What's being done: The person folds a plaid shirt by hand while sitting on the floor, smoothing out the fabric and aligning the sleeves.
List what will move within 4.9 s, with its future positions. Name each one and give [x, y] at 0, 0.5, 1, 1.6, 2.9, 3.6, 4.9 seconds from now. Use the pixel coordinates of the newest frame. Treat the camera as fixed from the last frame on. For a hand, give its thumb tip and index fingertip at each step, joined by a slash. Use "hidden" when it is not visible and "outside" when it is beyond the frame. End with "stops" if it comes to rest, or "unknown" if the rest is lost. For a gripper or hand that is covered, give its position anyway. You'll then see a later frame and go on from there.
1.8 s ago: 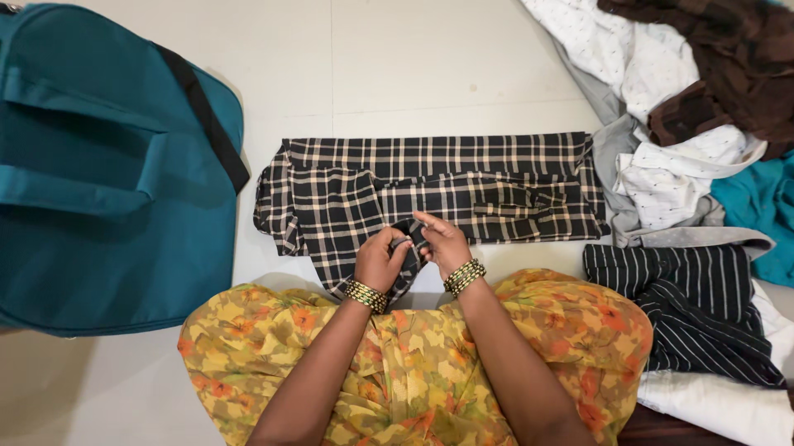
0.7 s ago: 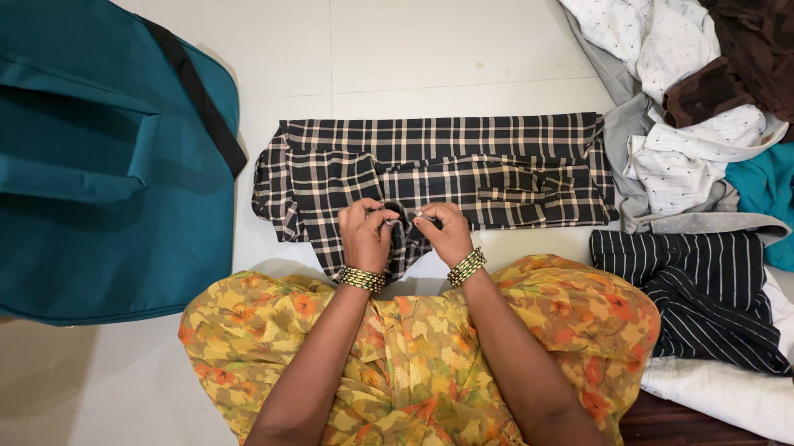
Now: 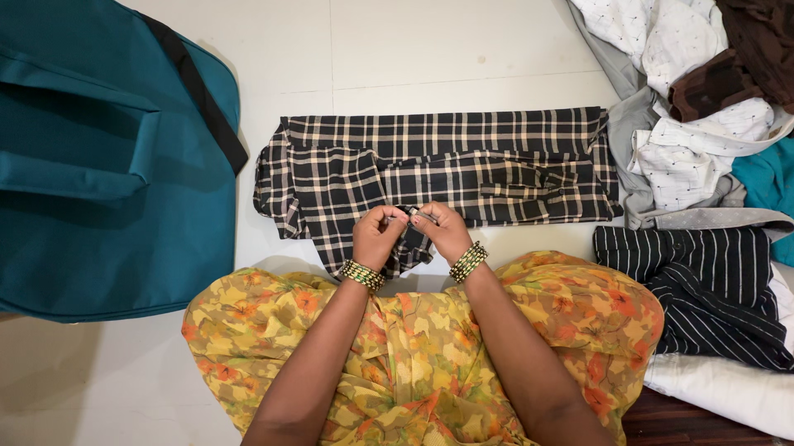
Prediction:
left hand: [399, 218]/[401, 215] [403, 223]/[402, 215] [393, 218]/[392, 208] [391, 218]/[386, 203] [404, 225]/[401, 220] [400, 222]/[401, 220] [397, 231]/[398, 232]
right hand: [415, 219]/[416, 221] [422, 216]/[413, 216] [412, 228]/[405, 213] [409, 226]/[404, 219] [417, 225]/[417, 223] [410, 229]/[411, 224] [407, 240]/[397, 218]

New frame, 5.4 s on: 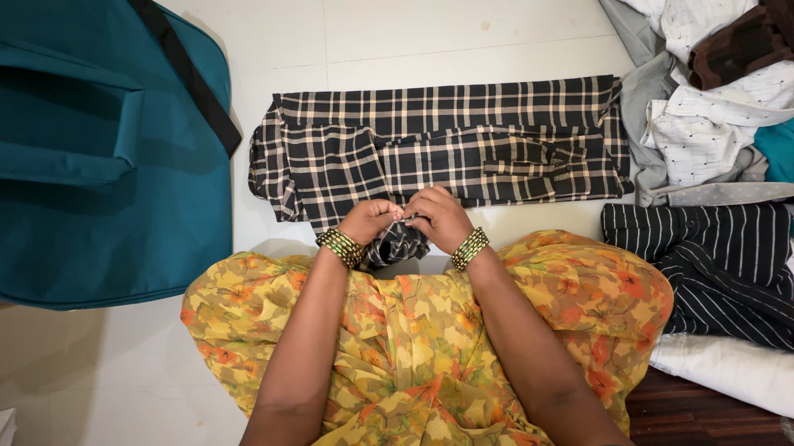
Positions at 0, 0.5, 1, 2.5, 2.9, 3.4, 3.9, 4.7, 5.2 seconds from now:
black and beige plaid shirt: [437, 147] [437, 148] [436, 148] [437, 145] [430, 157] [392, 183] [304, 287] [301, 295] [267, 345]
left hand: [399, 215]/[404, 218] [398, 211]/[402, 212] [397, 210]/[401, 211] [399, 203]/[402, 205] [409, 218]/[405, 218] [411, 269]/[398, 265] [309, 394]/[307, 388] outside/[293, 436] outside
right hand: [409, 223]/[409, 215] [411, 218]/[411, 208] [409, 219]/[411, 207] [417, 205]/[416, 197] [416, 216]/[418, 216] [437, 229]/[437, 230] [417, 384]/[441, 391] [414, 419]/[397, 400] outside

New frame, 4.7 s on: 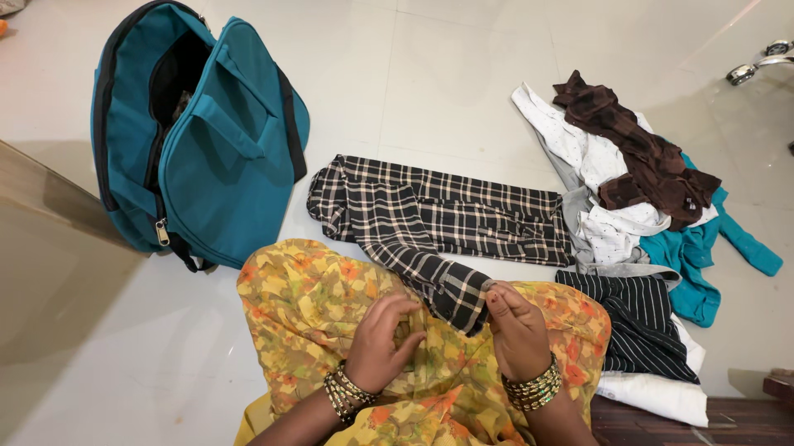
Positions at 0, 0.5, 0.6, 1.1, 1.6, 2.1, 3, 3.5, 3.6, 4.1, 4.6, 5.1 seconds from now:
black and beige plaid shirt: [434, 217] [434, 220] [432, 220] [427, 218] [431, 218] [433, 221] [425, 224] [428, 198] [433, 190] [438, 178] [432, 195] [423, 203]
left hand: [425, 334]/[415, 304] [437, 349]/[431, 321] [439, 349]/[432, 329] [447, 371]/[420, 334] [420, 355]/[431, 329] [417, 349]/[426, 330] [427, 345]/[429, 331] [385, 250]/[385, 242] [379, 232]/[377, 225] [356, 172]/[353, 174] [353, 165]/[347, 171] [333, 171]/[320, 181]
right hand: [494, 297]/[479, 292] [454, 334]/[455, 316] [455, 330]/[454, 317] [461, 332]/[454, 322] [449, 346]/[443, 337] [464, 349]/[453, 338] [437, 347]/[445, 298] [440, 237]/[438, 230] [436, 199]/[432, 198] [571, 135]/[565, 135] [546, 205]/[544, 207] [537, 201]/[537, 197]

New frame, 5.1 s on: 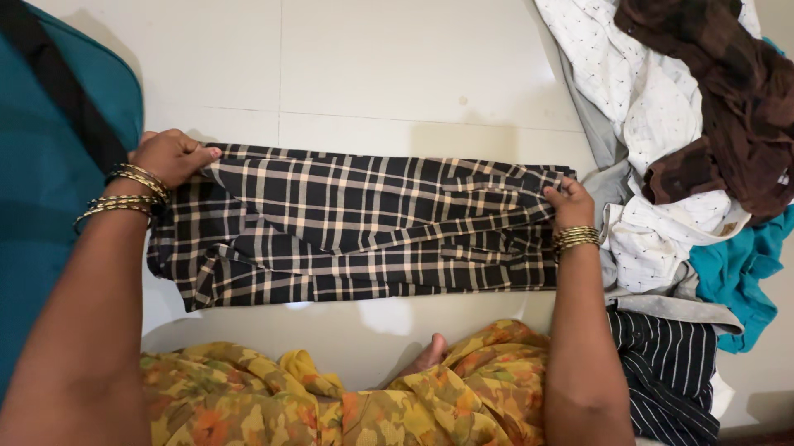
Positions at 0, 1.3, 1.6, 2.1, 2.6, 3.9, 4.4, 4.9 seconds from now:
left hand: [217, 154]/[200, 171] [228, 159]/[205, 138] [373, 228]/[357, 189] [260, 180]/[228, 154] [371, 197]/[352, 162] [303, 176]/[275, 146] [337, 200]/[311, 161] [338, 193]/[314, 159]
right hand: [548, 191]/[549, 180] [503, 195]/[505, 181] [458, 202]/[478, 179] [461, 200]/[482, 178] [354, 208]/[359, 176] [403, 193]/[418, 165] [417, 194]/[439, 168] [386, 202]/[395, 174]

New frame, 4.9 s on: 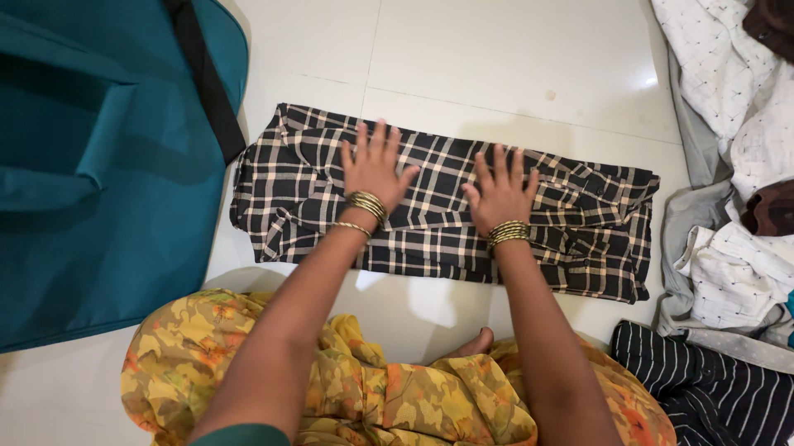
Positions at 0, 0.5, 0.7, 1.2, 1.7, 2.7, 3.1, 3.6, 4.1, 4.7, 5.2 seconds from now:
black and beige plaid shirt: [440, 207] [440, 207] [440, 207] [440, 207] [440, 207] [440, 207] [440, 207] [440, 207] [473, 224] [471, 215] [457, 212]
left hand: [418, 169]/[398, 131] [346, 143]/[310, 114] [415, 184]/[397, 142] [394, 215]/[379, 175] [376, 198]/[352, 159] [330, 141]/[306, 107] [391, 209]/[377, 166] [321, 194]/[303, 151] [301, 243]/[286, 218] [273, 225]/[274, 213] [422, 230]/[406, 184]
right hand: [466, 184]/[480, 153] [529, 178]/[560, 156] [491, 184]/[519, 153] [437, 226]/[455, 194] [532, 228]/[563, 207] [532, 222]/[559, 199] [534, 221]/[561, 200] [538, 227]/[565, 208] stops

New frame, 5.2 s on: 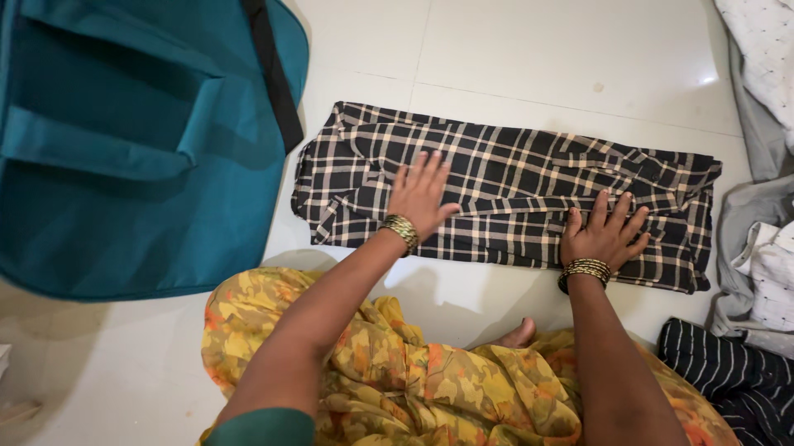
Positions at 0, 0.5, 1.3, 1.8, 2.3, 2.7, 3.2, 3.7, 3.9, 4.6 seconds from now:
left hand: [461, 206]/[446, 163] [391, 165]/[361, 136] [421, 152]/[404, 119] [428, 166]/[406, 128] [582, 194]/[576, 157] [519, 173]/[512, 138] [410, 152]/[386, 123] [488, 214]/[485, 181] [484, 220]/[481, 185] [484, 220]/[480, 185]
right hand: [577, 208]/[606, 191] [577, 210]/[605, 193] [576, 212]/[603, 194] [577, 209]/[605, 191] [578, 210]/[607, 189] [577, 211]/[605, 191] [583, 212]/[612, 192] [497, 213]/[510, 182] [530, 216]/[552, 185] [675, 173]/[712, 155]

